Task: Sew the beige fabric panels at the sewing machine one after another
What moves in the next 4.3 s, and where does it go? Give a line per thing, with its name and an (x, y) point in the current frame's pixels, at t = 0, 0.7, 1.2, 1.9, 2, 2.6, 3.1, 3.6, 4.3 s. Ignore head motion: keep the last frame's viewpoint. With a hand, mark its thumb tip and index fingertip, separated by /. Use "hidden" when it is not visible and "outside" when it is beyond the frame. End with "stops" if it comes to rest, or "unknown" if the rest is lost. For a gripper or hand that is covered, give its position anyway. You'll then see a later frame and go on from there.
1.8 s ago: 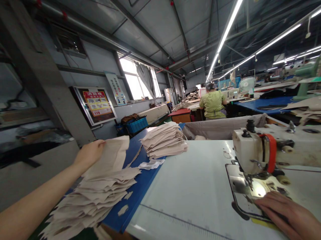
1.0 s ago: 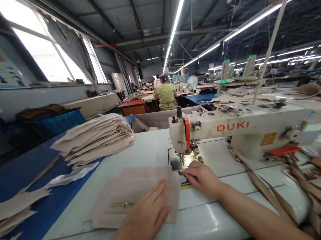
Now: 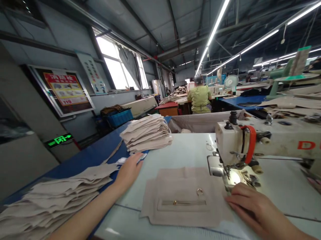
small white label: hidden hidden (129, 159) (220, 198) (221, 197) (219, 190) (201, 176) stops
left hand: (141, 161)/(144, 155) (130, 160)/(133, 162) (129, 158)/(128, 160) (210, 192)/(214, 202) (213, 193)/(216, 201) (212, 185)/(217, 192) (218, 188)/(223, 197) (220, 188)/(225, 196) (223, 189)/(227, 196)
right hand: (231, 203)/(228, 210) (232, 204)/(223, 201) (231, 202)/(227, 206) (232, 206)/(226, 204) (233, 205)/(227, 203) (234, 202)/(230, 204) (235, 202)/(232, 206) (236, 207)/(234, 211) (235, 205)/(234, 210)

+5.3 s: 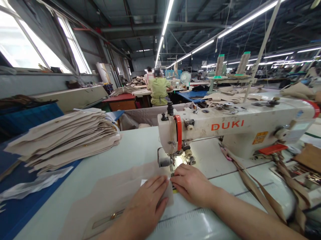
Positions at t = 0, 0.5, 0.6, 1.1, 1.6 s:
beige fabric panel with zipper: (118, 203) (129, 187) (130, 185) (131, 184) (132, 183)
small white label: (144, 182) (151, 169) (152, 168) stops
left hand: (165, 196)/(169, 182) (170, 179)/(174, 169) (170, 177)/(174, 167) stops
right hand: (173, 184)/(173, 186) (176, 174)/(177, 175) (176, 173)/(177, 173) (177, 170)/(178, 173) (177, 169)/(179, 173)

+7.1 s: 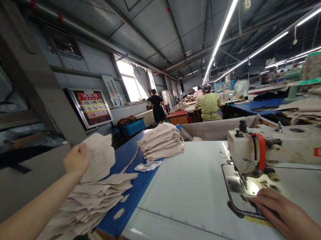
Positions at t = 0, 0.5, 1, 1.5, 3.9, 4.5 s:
beige fabric panel with zipper: hidden (172, 200) (203, 208) (201, 193) (203, 191) (203, 191)
small white label: hidden hidden hidden hidden (149, 165) (227, 195)
right hand: (255, 205)/(249, 203) (255, 199)/(250, 204) (256, 197)/(253, 204) (252, 207)/(250, 212) unknown

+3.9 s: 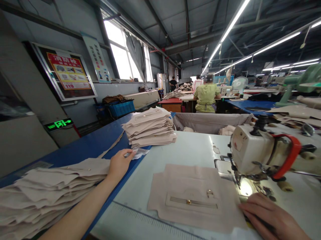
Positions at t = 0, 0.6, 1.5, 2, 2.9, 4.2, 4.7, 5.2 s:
beige fabric panel with zipper: (196, 198) (196, 198) (196, 198) (196, 198) (196, 198) (195, 187) (194, 187) (198, 185)
small white label: (131, 153) (220, 196) (228, 191) (234, 195) (208, 177) (208, 178) (208, 179) (211, 177)
left hand: (135, 151)/(134, 153) (212, 188)/(214, 198) (220, 189)/(225, 195) (233, 191)/(235, 199) (223, 190)/(230, 197) (228, 195)/(234, 197) (227, 198)/(235, 196) (232, 198)/(239, 194)

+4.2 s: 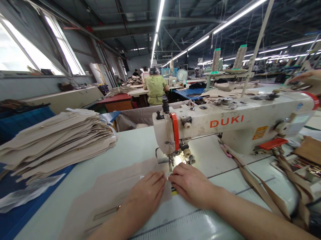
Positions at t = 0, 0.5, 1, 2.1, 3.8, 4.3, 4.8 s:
beige fabric panel with zipper: (119, 199) (118, 200) (124, 194) (132, 184) (111, 214) (34, 130) (54, 121)
small white label: (142, 177) (142, 178) (146, 174) (152, 167) (144, 185) hidden hidden
left hand: (160, 184)/(168, 181) (159, 187)/(168, 179) (164, 184)/(172, 176) (170, 174)/(174, 168) (128, 237)/(123, 196) outside (62, 126)/(58, 121)
right hand: (173, 184)/(171, 184) (172, 184)/(171, 186) (175, 179)/(175, 180) (176, 171)/(178, 175) (177, 175)/(176, 181) (176, 181)/(171, 184) (174, 180)/(172, 186)

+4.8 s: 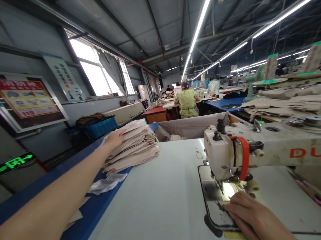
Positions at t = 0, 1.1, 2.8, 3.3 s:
beige fabric panel with zipper: hidden (6, 205) (175, 224) (175, 224)
left hand: (130, 133)/(128, 129) (10, 176)/(24, 181) (134, 187)/(137, 176) (110, 186)/(112, 187)
right hand: (231, 211)/(227, 218) (234, 221)/(227, 221) (232, 229)/(227, 237) (231, 229)/(229, 236)

